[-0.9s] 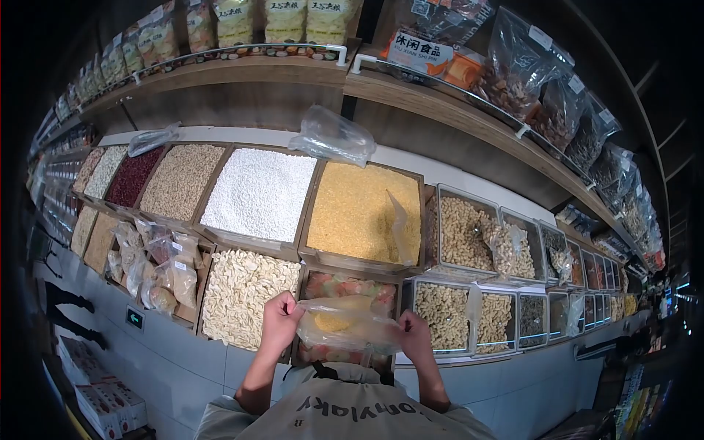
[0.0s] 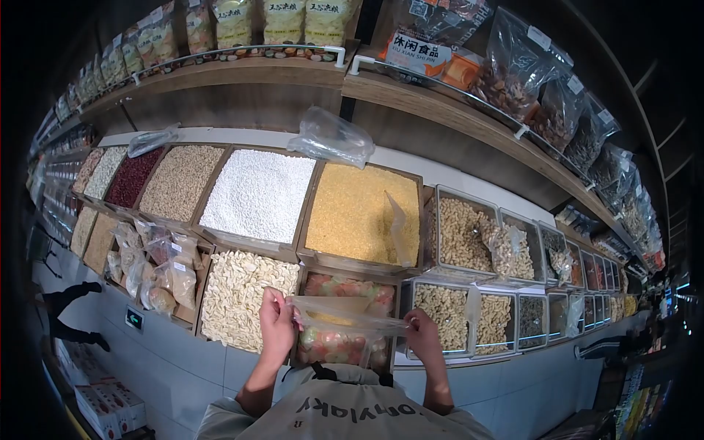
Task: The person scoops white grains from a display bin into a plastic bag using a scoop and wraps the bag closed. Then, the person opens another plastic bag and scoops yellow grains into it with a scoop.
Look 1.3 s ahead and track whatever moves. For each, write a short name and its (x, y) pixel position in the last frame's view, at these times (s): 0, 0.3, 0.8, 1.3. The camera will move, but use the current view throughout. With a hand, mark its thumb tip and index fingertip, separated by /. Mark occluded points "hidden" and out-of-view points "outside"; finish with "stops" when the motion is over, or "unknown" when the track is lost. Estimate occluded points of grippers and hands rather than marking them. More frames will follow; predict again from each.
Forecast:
left hand: (290, 298)/(285, 305) (285, 297)/(297, 296) (356, 340)/(356, 323) (347, 327)/(352, 323)
right hand: (406, 324)/(408, 321) (404, 320)/(396, 323) (366, 333)/(361, 333) (355, 341)/(360, 308)

